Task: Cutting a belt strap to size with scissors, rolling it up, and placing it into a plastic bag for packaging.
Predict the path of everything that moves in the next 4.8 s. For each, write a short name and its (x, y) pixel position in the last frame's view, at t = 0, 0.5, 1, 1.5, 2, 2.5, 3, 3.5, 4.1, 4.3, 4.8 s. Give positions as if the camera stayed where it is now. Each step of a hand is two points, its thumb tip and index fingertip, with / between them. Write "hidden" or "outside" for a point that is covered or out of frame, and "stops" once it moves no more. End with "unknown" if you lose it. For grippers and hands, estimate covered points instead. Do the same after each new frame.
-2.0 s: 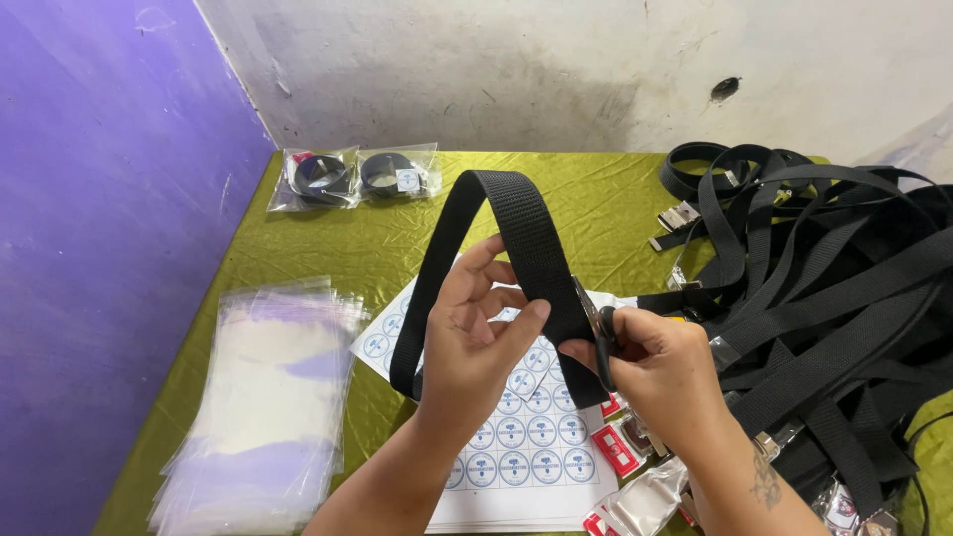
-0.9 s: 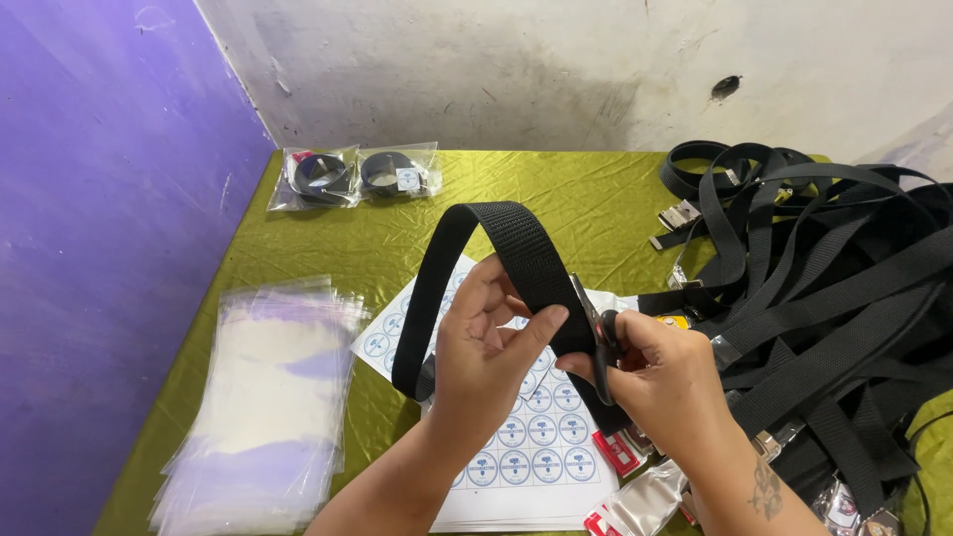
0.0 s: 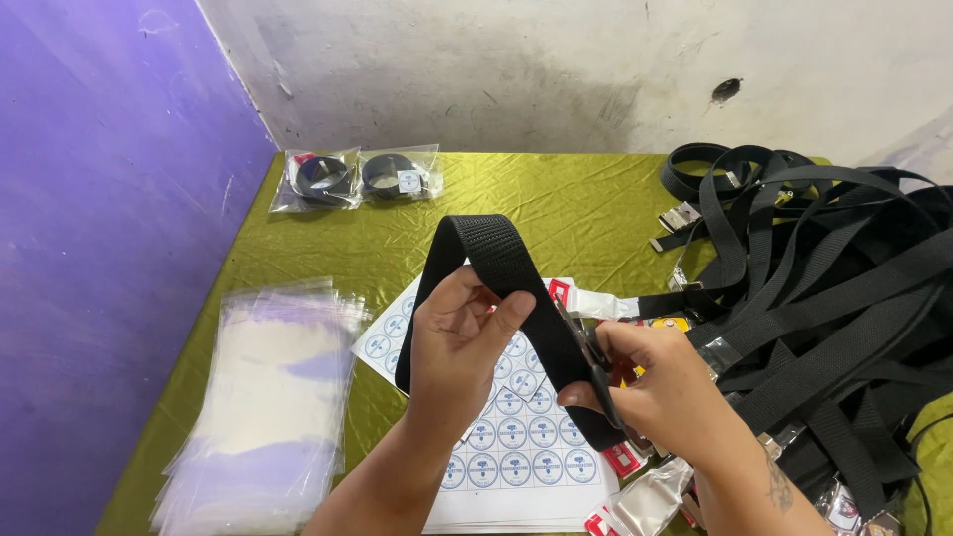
black webbing belt with metal buckle: (499, 261) (491, 253) (493, 257) (532, 275) (536, 277) (538, 281) (524, 296) (520, 298) (523, 299) (524, 301) (547, 300)
black-handled scissors: (594, 357) (595, 343) (592, 326) (596, 331) (602, 337) (611, 334) (588, 355) (588, 337) stops
left hand: (527, 309)/(524, 280) (510, 298)/(503, 251) (514, 294)/(496, 239) (548, 317)/(538, 265) (552, 320)/(535, 259) (553, 322)/(543, 272) (504, 290)/(517, 262) (506, 296)/(499, 242) (504, 293)/(495, 239) (505, 296)/(498, 238) (546, 324)/(544, 270)
right hand: (558, 409)/(606, 386) (569, 375)/(593, 377) (557, 388)/(613, 361) (563, 379)/(603, 369) (563, 398)/(593, 370) (577, 372)/(588, 362) (563, 394)/(613, 399) (551, 388)/(610, 370) (563, 381)/(586, 383) (557, 377)/(604, 365) (553, 382)/(606, 366)

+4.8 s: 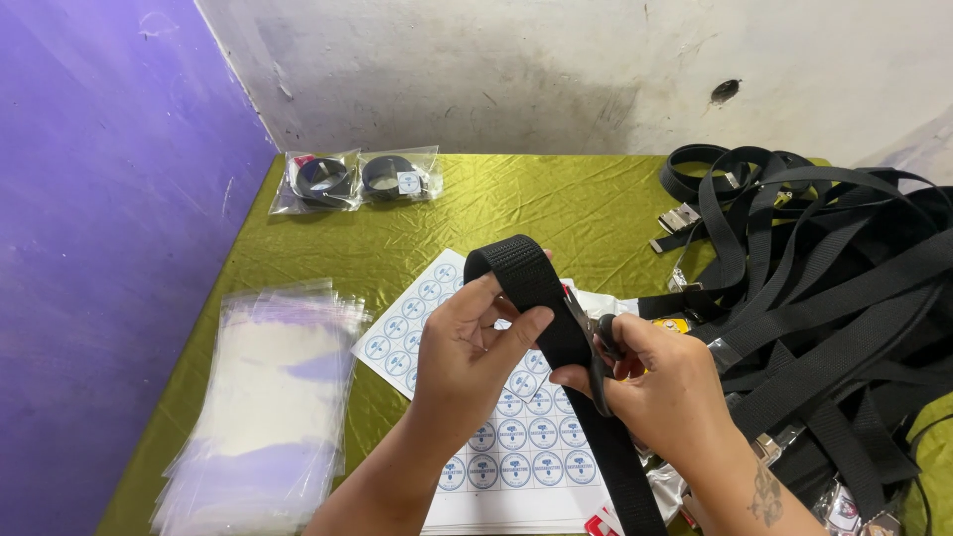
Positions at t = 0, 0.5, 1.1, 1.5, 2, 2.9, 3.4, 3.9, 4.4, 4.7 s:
black webbing belt with metal buckle: (546, 301) (527, 305) (520, 313) (540, 315) (553, 322) (525, 319) (555, 314) (504, 319) (522, 336) (514, 328)
black-handled scissors: (593, 337) (587, 339) (597, 345) (581, 339) (583, 341) (573, 337) (603, 343) (559, 364) (579, 346) (569, 338)
left hand: (545, 325)/(543, 271) (507, 297)/(498, 243) (493, 281)/(493, 242) (523, 305)/(515, 262) (536, 315)/(528, 267) (491, 286)/(484, 240) (531, 321)/(491, 234) (455, 277)/(440, 216) (502, 316)/(473, 224) (479, 286)/(474, 229)
right hand: (553, 384)/(606, 368) (558, 379)/(594, 376) (570, 369)/(581, 372) (539, 392)/(589, 367) (546, 380)/(592, 379) (536, 383)/(580, 362) (572, 368)/(569, 355) (555, 396)/(572, 394) (548, 373)/(559, 365) (536, 371)/(561, 356)

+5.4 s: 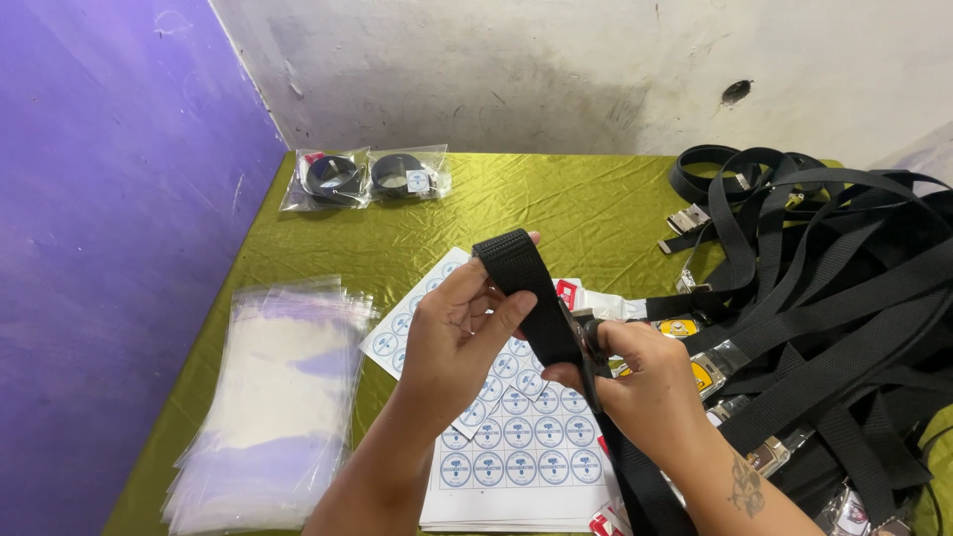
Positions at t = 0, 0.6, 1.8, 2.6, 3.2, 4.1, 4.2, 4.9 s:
black webbing belt with metal buckle: (552, 328) (521, 316) (565, 342) (549, 451) (531, 304) (524, 273) stops
black-handled scissors: (584, 342) (575, 344) (607, 322) (658, 321) (650, 311) (569, 329) (571, 331) (576, 334)
left hand: (531, 309)/(531, 247) (469, 266)/(475, 239) (544, 309)/(547, 303) (542, 294)/(577, 287) (485, 253)/(492, 237) (522, 292)/(511, 256) (523, 294)/(515, 256) (512, 284)/(514, 251)
right hand: (547, 383)/(587, 369) (548, 374)/(580, 370) (578, 345)/(621, 362) (619, 357)/(623, 361) (605, 329)/(615, 297) (566, 391)/(579, 355) (570, 389)/(582, 357) (567, 375)/(574, 369)

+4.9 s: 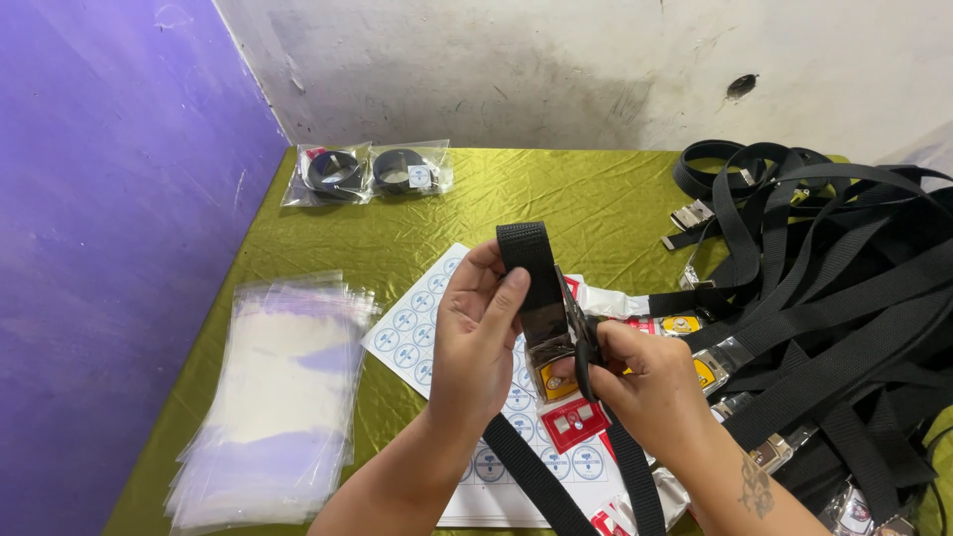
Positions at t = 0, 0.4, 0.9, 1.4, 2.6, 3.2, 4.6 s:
black webbing belt with metal buckle: (533, 268) (523, 267) (545, 257) (550, 258) (533, 256) (554, 258) (518, 253)
black-handled scissors: (581, 331) (602, 318) (601, 316) (613, 314) (610, 321) (601, 316) (581, 323)
left hand: (517, 281)/(519, 247) (507, 275)/(516, 240) (547, 298)/(543, 247) (552, 299)/(548, 247) (530, 291)/(510, 230) (554, 310)/(527, 245) (527, 284)/(516, 231)
right hand: (571, 372)/(578, 366) (585, 359)/(601, 334) (608, 370)/(608, 346) (586, 353)/(610, 351) (579, 355)/(602, 334) (567, 365)/(602, 341) (540, 372)/(596, 351)

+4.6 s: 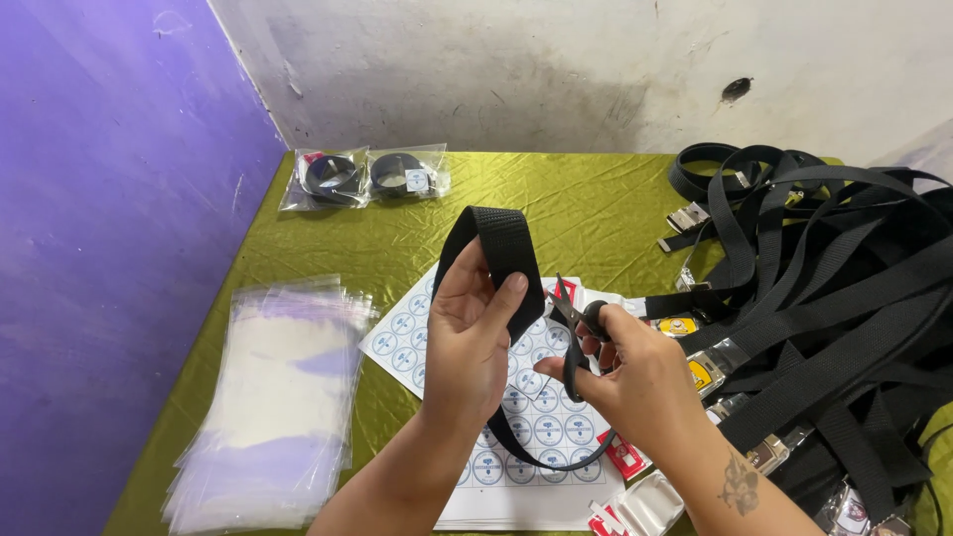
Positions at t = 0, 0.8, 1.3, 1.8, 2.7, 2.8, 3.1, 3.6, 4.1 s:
black webbing belt with metal buckle: (511, 256) (544, 270) (525, 280) (566, 275) (535, 266) (536, 265) (533, 265) (548, 271) (547, 272)
black-handled scissors: (575, 325) (584, 330) (574, 336) (620, 324) (583, 313) (585, 313) (592, 316) (603, 306) (603, 305)
left hand: (520, 287)/(509, 234) (552, 308)/(545, 254) (501, 268)/(532, 255) (548, 297)/(561, 264) (528, 294)/(513, 240) (530, 296)/(518, 241) (528, 294)/(515, 245) (552, 318)/(534, 277) (553, 322)/(530, 282)
right hand: (534, 374)/(590, 352) (549, 367)/(590, 367) (552, 370)/(584, 368) (584, 340)/(589, 316) (553, 348)/(602, 328) (558, 347)/(606, 329) (573, 343)/(605, 346) (582, 337)/(631, 319) (604, 340)/(633, 314)

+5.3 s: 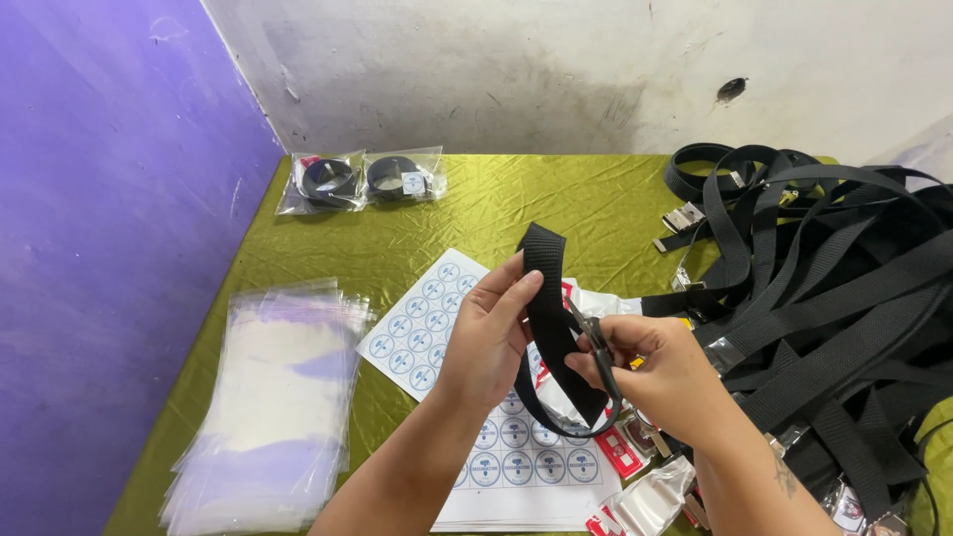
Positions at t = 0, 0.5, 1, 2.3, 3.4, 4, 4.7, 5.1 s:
black webbing belt with metal buckle: (545, 283) (534, 272) (558, 284) (570, 323) (567, 317) (571, 322) (545, 304) (552, 318)
black-handled scissors: (591, 335) (607, 304) (615, 304) (619, 313) (617, 312) (617, 316) stops
left hand: (532, 280)/(549, 253) (534, 296)/(525, 247) (559, 304)/(548, 260) (556, 359)/(569, 307) (556, 329)/(567, 292) (553, 335)/(571, 308) (517, 309)/(543, 285) (524, 318)/(546, 301)
right hand: (576, 369)/(582, 363) (571, 344)/(632, 308) (602, 321)/(635, 327) (641, 351)/(660, 319) (639, 353)/(658, 322) (600, 367)/(649, 322) (574, 374)/(630, 324) (585, 359)/(631, 355)

